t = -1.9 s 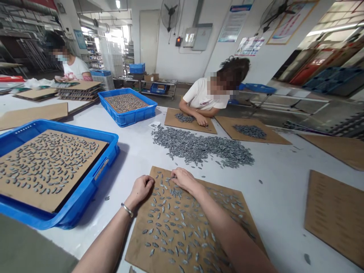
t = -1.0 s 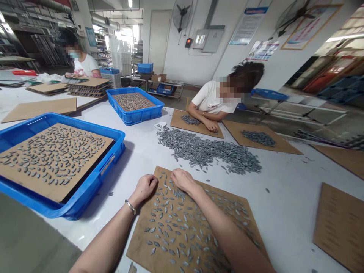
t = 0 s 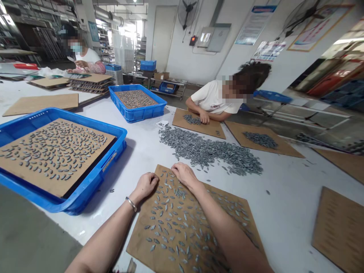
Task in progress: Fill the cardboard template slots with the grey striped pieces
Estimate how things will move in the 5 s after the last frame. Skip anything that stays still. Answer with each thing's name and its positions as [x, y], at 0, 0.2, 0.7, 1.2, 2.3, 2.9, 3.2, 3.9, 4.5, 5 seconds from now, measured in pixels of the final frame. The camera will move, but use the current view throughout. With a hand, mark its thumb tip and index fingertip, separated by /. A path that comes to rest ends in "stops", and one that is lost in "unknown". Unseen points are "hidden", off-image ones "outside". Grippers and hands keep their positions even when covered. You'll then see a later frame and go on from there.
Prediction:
right hand: [173, 170]/[172, 172] [175, 177]/[174, 178] [175, 181]/[175, 183] [166, 177]/[165, 178] [184, 191]/[183, 192] [191, 189]/[190, 192] [191, 187]/[191, 190] [181, 178]/[182, 182] [182, 186]/[181, 187] [187, 181]/[185, 183]

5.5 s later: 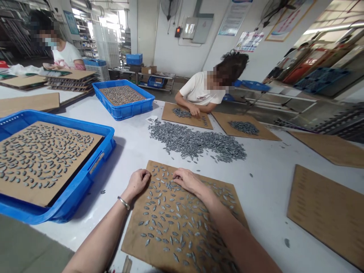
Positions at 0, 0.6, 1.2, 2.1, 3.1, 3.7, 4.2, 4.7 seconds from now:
right hand: [175, 179]/[173, 180] [186, 182]/[185, 185] [182, 183]/[182, 185] [179, 183]/[178, 185] [172, 180]/[172, 181] [177, 188]/[176, 191] [176, 186]/[175, 189] [175, 192]/[174, 195]

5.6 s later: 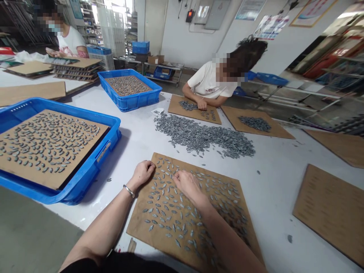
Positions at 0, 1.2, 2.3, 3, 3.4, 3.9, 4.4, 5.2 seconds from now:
right hand: [175, 177]/[176, 181] [172, 177]/[171, 180] [186, 179]/[183, 180] [181, 179]/[180, 184] [181, 172]/[179, 173] [131, 167]/[127, 170] [152, 169]/[150, 170] [177, 179]/[176, 180]

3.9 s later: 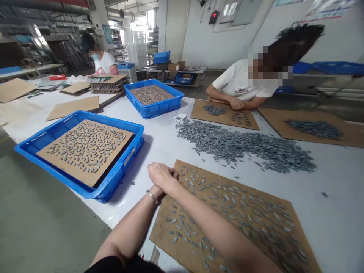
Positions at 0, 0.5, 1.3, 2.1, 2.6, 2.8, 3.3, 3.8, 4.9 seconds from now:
grey striped piece: [237, 177] [237, 177] [237, 177] [237, 177] [237, 177] [227, 170] [217, 175] hidden hidden
right hand: [153, 172]/[150, 174] [176, 175]/[173, 176] [203, 189]/[202, 190] [213, 191]/[212, 196] [209, 184]/[208, 187] [226, 173]/[222, 172] [217, 179]/[214, 178] [209, 185]/[206, 188] [222, 187]/[219, 189]

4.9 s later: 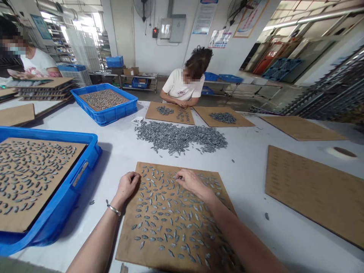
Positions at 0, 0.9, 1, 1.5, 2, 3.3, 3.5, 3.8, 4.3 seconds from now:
grey striped piece: hidden hidden hidden [178, 156] [168, 174] hidden hidden hidden hidden
grey striped piece: hidden hidden hidden hidden hidden [164, 161] [167, 166] [166, 169] hidden
right hand: [178, 179]/[176, 182] [180, 182]/[182, 188] [182, 181]/[183, 188] [180, 160]/[178, 159] [169, 175]/[167, 177] [166, 162]/[164, 162] [168, 169]/[166, 169] [168, 170]/[166, 171] [171, 161]/[170, 164]

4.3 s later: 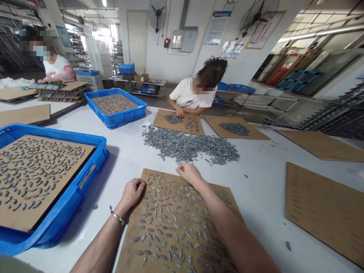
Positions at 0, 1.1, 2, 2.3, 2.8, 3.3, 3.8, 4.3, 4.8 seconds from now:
grey striped piece: [177, 170] [166, 172] hidden hidden hidden hidden hidden hidden hidden
grey striped piece: hidden hidden hidden [175, 159] [176, 175] [178, 178] hidden hidden hidden
grey striped piece: hidden hidden hidden hidden hidden hidden [189, 166] [184, 178] hidden
right hand: [178, 169]/[177, 172] [168, 175]/[166, 176] [178, 162]/[175, 162] [178, 162]/[176, 162] [178, 177]/[176, 178] [180, 179]/[179, 181] [190, 168]/[189, 173] [185, 182]/[184, 185] [194, 163]/[193, 163]

